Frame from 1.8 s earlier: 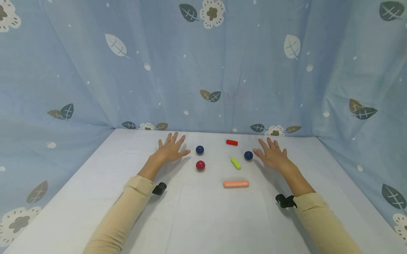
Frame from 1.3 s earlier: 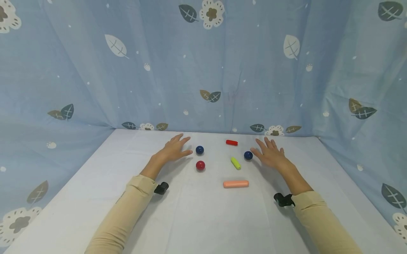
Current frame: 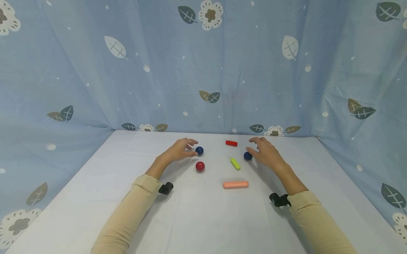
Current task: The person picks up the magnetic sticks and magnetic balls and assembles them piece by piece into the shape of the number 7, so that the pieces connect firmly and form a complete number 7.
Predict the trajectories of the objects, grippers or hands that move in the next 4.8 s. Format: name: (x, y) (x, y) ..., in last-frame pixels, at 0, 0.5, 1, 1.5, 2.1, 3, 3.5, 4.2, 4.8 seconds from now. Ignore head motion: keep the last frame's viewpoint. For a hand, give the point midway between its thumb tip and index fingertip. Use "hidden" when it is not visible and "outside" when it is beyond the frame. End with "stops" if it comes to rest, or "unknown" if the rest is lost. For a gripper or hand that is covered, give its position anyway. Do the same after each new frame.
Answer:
right hand: (248, 146) (246, 148) (240, 155) (238, 160) (235, 165) (236, 166) (236, 166) (236, 166) (237, 161)

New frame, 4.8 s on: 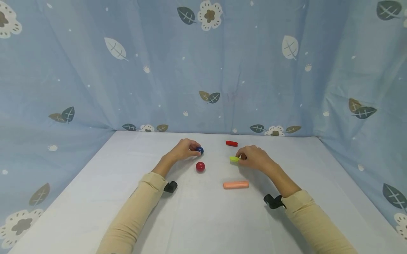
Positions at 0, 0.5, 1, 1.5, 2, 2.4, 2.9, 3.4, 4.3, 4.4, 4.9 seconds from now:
yellow-green magnetic stick: (236, 159) (236, 155) (236, 154) (234, 154) (233, 154) (232, 154) (231, 154) (230, 154) (226, 154) stops
right hand: (237, 161) (237, 157) (238, 156) (235, 156) (234, 156) (233, 155) (232, 156) (230, 156) (226, 157) stops

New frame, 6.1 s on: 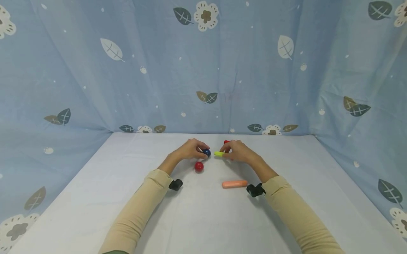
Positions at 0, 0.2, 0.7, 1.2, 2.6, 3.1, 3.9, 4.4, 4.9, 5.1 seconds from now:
right hand: (220, 156) (220, 156) (219, 156) (219, 156) (222, 156) (226, 156) (236, 154) (240, 153) (243, 154) (244, 154)

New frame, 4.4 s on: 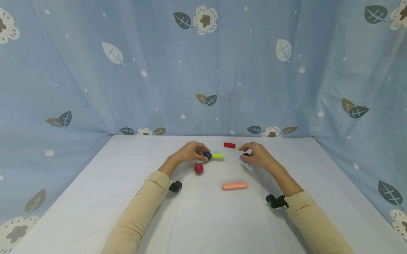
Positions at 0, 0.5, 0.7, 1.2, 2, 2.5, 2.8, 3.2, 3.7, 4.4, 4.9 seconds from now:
blue magnetic ball: (246, 156) (246, 156) (246, 157) (246, 156) (245, 157) (244, 157) (243, 157) (243, 157) (241, 156) (237, 157) (233, 157)
right hand: (240, 155) (243, 156) (243, 156) (244, 157) (243, 157) (242, 157) (243, 157) (240, 158) (238, 157) (234, 158) (230, 158)

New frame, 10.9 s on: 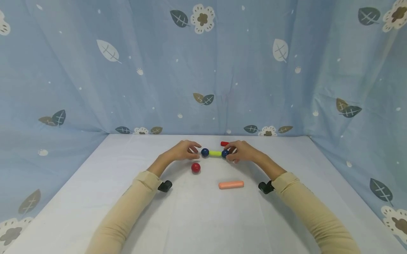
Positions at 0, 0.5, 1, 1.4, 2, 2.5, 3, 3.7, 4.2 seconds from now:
left hand: (198, 154) (196, 159) (197, 168) (198, 171) stops
right hand: (224, 156) (224, 154) (225, 154) (224, 154) (225, 154) (228, 152) (229, 148) stops

